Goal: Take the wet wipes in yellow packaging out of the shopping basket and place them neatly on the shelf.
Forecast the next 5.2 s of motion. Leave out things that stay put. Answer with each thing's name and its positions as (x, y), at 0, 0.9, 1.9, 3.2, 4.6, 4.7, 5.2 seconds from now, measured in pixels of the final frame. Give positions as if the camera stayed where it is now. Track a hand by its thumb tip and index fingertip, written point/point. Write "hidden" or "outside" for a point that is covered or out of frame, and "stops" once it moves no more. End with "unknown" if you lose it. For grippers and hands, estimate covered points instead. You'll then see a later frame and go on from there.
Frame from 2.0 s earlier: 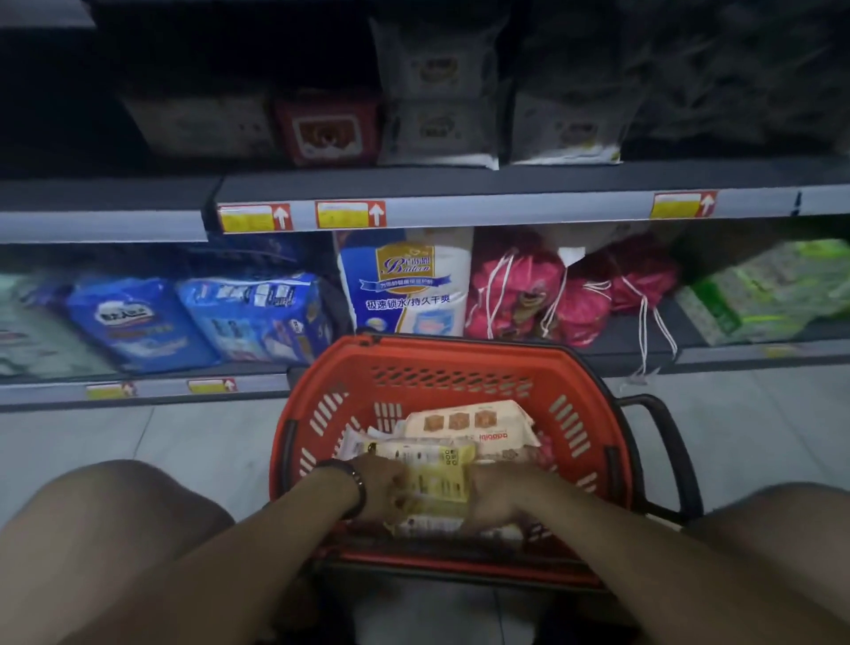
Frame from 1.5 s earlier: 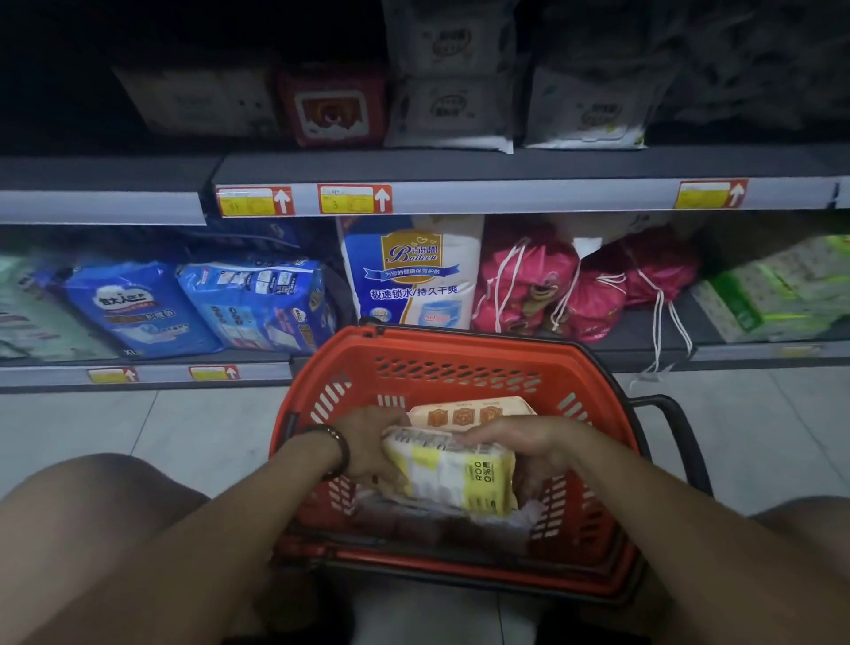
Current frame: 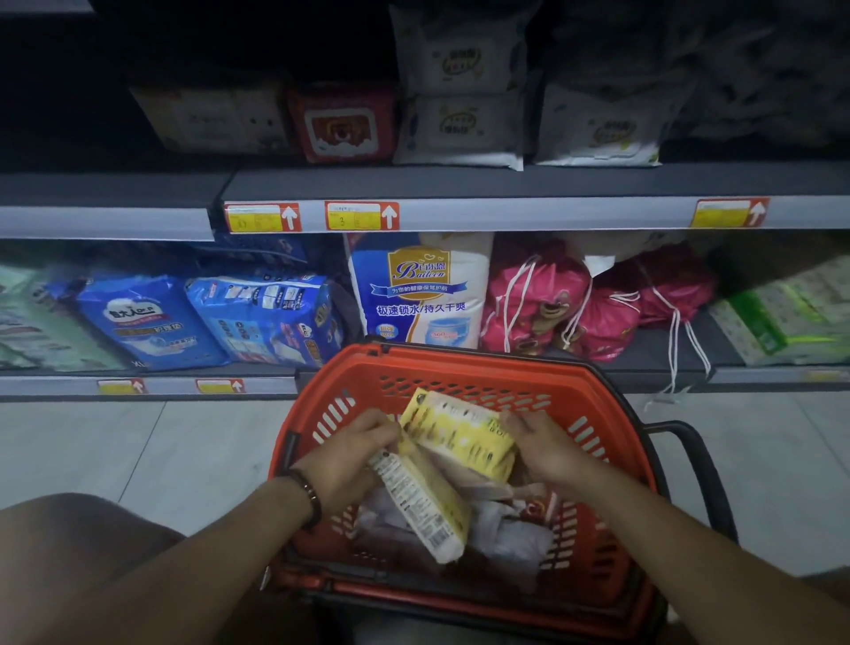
yellow wet wipes pack: (458, 434) (497, 343) (521, 188) outside outside outside outside
yellow wet wipes pack: (422, 499) (474, 400) (508, 272) outside outside outside outside
left hand: (374, 470)/(393, 452) (419, 372)/(431, 353) (456, 275)/(471, 138) outside outside outside (458, 321)/(453, 315)
right hand: (502, 410)/(497, 440) (566, 342)/(518, 355) (510, 311)/(604, 156) outside outside outside (525, 280)/(519, 270)

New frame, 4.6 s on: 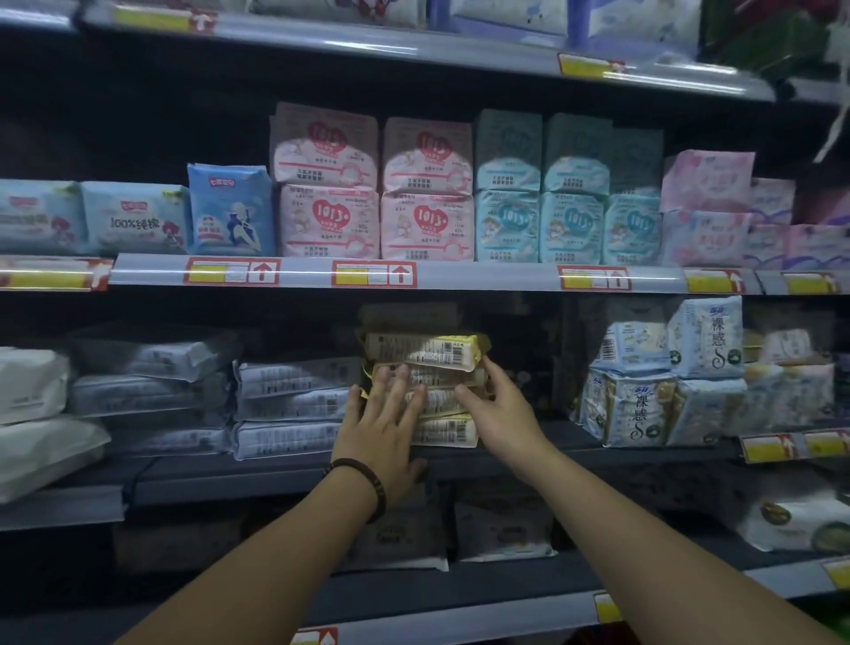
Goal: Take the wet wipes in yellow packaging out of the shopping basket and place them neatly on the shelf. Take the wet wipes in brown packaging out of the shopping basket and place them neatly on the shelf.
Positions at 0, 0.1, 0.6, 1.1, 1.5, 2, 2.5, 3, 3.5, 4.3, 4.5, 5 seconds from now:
brown wet wipes pack: outside outside outside outside outside outside outside outside (156, 580) (142, 584) stops
left hand: (429, 451)/(419, 379) (428, 457)/(422, 382) outside outside outside outside outside outside/(99, 641) (84, 622)/(55, 588) outside outside outside
right hand: (452, 383)/(464, 355) (455, 395)/(467, 363) outside outside outside outside outside outside (186, 621)/(210, 576) outside outside outside

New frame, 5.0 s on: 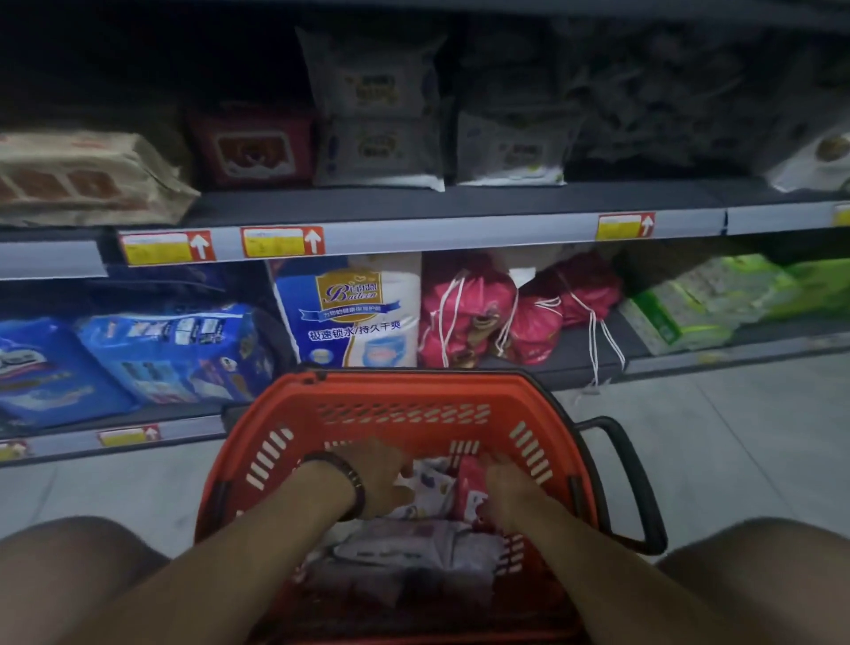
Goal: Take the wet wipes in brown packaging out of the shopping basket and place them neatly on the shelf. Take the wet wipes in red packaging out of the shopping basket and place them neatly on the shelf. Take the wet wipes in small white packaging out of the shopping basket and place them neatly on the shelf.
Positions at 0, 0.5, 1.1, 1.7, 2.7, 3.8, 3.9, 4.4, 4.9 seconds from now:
red wet wipes pack: (471, 489) (467, 495) (406, 391) (243, 129) (244, 181) stops
small white wet wipes pack: (428, 487) (428, 487) (428, 487) (428, 487) (428, 487) (465, 497) (475, 438) (452, 347) (456, 328)
small white wet wipes pack: hidden hidden hidden hidden hidden (394, 509) (397, 485) (382, 387) (373, 362)
left hand: (414, 489)/(407, 469) (399, 488)/(397, 471) (368, 363)/(375, 378) (213, 159)/(186, 118) (351, 461)/(345, 438) (420, 494)/(404, 464) (424, 465)/(399, 430) (374, 354)/(382, 347) (386, 319)/(386, 315)
right hand: (478, 506)/(479, 454) (484, 515)/(490, 476) (423, 435)/(427, 353) (301, 195)/(313, 121) (421, 440)/(420, 425) (471, 506)/(465, 446) (478, 453)/(480, 395) (444, 337)/(428, 350) (471, 303)/(417, 338)

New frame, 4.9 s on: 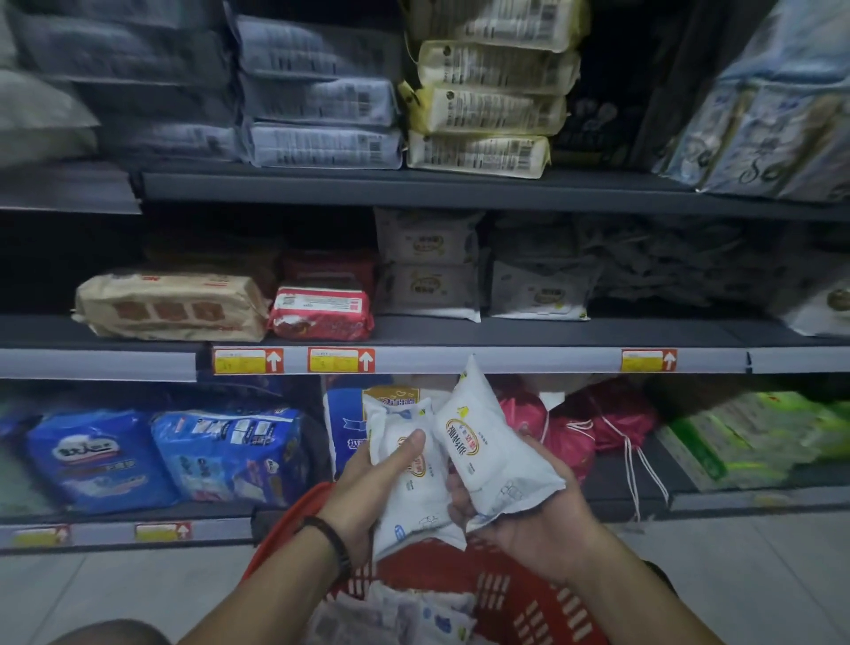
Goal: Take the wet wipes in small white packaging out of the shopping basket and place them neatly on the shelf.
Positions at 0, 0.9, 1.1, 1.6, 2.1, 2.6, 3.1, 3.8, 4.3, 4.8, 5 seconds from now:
small white wet wipes pack: (489, 450) (484, 441) (460, 453) (440, 403) (409, 291) (412, 293) hidden hidden hidden hidden hidden
small white wet wipes pack: (412, 479) (419, 453) (403, 451) (399, 357) (355, 369) (380, 382) (441, 301) (437, 307) stops
left hand: (427, 440)/(426, 433) (439, 440)/(439, 424) (448, 458)/(435, 433) (410, 355)/(415, 367) (368, 384)/(351, 363) (383, 399)/(373, 361) (426, 303)/(436, 278) (420, 389)/(444, 322) (438, 432)/(438, 398) (388, 642)/(385, 622) outside/(370, 619)
right hand: (504, 430)/(453, 459) (479, 448)/(483, 423) (459, 460)/(506, 400) (433, 435)/(460, 343) (405, 294)/(461, 278) (428, 295)/(458, 286) (469, 301)/(481, 291) (482, 285)/(491, 311) (471, 349)/(474, 346) (463, 638)/(466, 627) outside/(463, 615)

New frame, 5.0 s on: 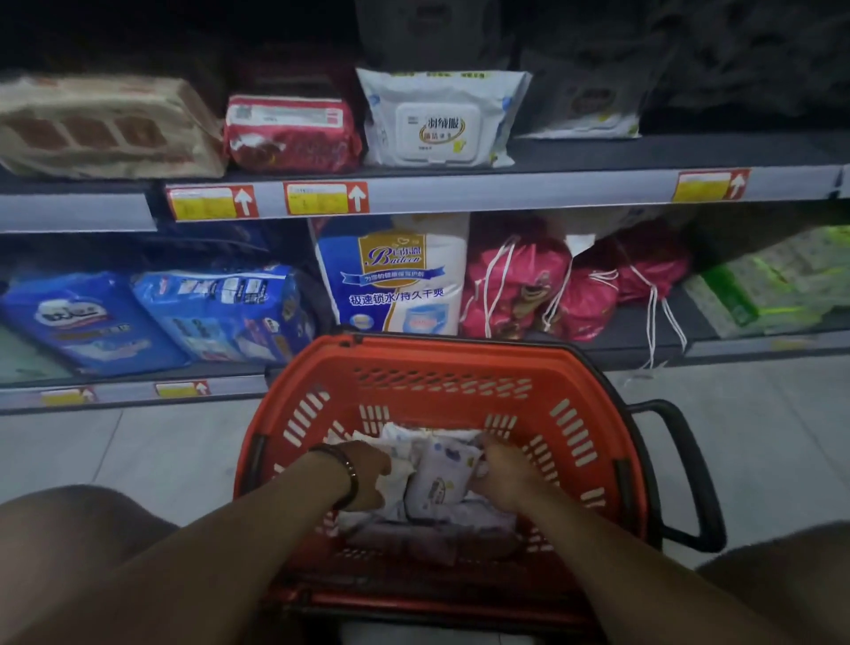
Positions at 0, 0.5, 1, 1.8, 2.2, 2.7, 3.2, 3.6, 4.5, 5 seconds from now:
small white wet wipes pack: (444, 476) (439, 490) (441, 458) (493, 344) (491, 320) (460, 296) (510, 279) (527, 262) (605, 106) (634, 84)
small white wet wipes pack: (385, 479) (377, 493) (360, 447) (399, 340) (401, 332) (402, 296) (387, 272) (404, 260) (461, 195) (539, 158)
left hand: (384, 494)/(386, 456) (361, 478)/(366, 448) (369, 457)/(355, 418) (448, 351)/(440, 322) (434, 296)/(434, 307) (394, 247)/(448, 264) (420, 287)/(401, 278) (404, 262)/(413, 249) (506, 191)/(477, 176) (577, 161)/(558, 141)
right hand: (467, 486)/(474, 450) (443, 496)/(445, 457) (454, 435)/(456, 440) (537, 289)/(519, 294) (545, 269)/(521, 268) (434, 355)/(493, 272) (483, 323)/(551, 264) (494, 301)/(569, 245) (558, 119)/(641, 125) (655, 70)/(647, 109)

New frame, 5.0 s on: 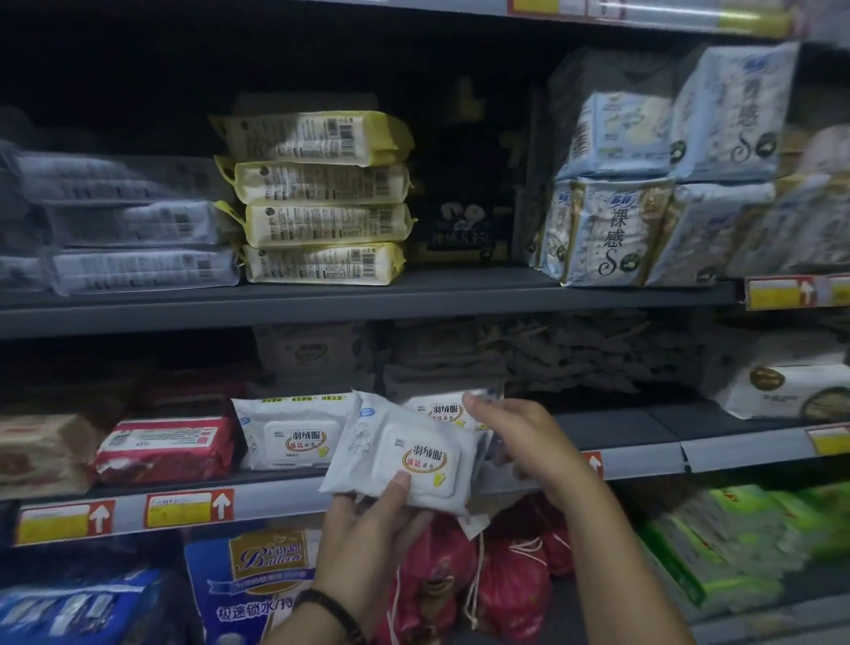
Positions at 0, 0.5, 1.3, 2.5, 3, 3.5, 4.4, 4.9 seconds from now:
small white wet wipes pack: (405, 452) (444, 413) (451, 422) stops
left hand: (406, 478)/(395, 455) (419, 468)/(390, 436) (428, 536)/(439, 470) outside outside outside outside outside/(248, 616)
right hand: (461, 401)/(475, 420) (473, 420)/(481, 398) (486, 437)/(496, 431) outside outside outside outside outside/(306, 618)

